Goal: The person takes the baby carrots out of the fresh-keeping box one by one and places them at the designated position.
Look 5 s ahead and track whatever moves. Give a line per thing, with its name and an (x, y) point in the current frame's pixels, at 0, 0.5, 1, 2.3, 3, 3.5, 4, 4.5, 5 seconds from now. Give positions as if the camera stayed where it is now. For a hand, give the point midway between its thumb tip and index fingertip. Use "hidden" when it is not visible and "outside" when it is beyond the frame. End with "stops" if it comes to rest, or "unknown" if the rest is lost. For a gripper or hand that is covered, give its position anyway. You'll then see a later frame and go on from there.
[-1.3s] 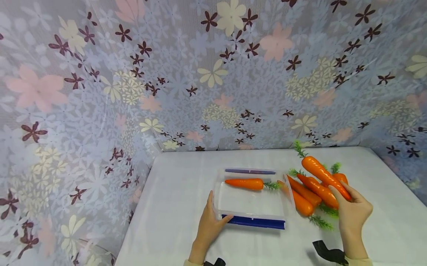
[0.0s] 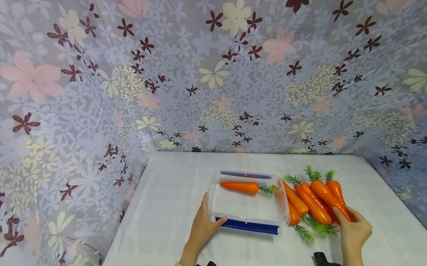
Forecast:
right hand: (340, 203) (337, 207) (339, 207) (342, 206) (336, 200) (310, 186) (262, 185) (257, 189) (258, 193)

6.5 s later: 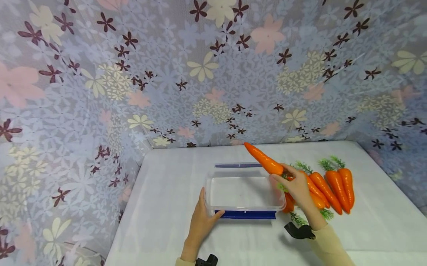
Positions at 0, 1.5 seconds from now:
orange toy carrot with green leaves: (265, 160) (309, 184)
right hand: (279, 169) (325, 192)

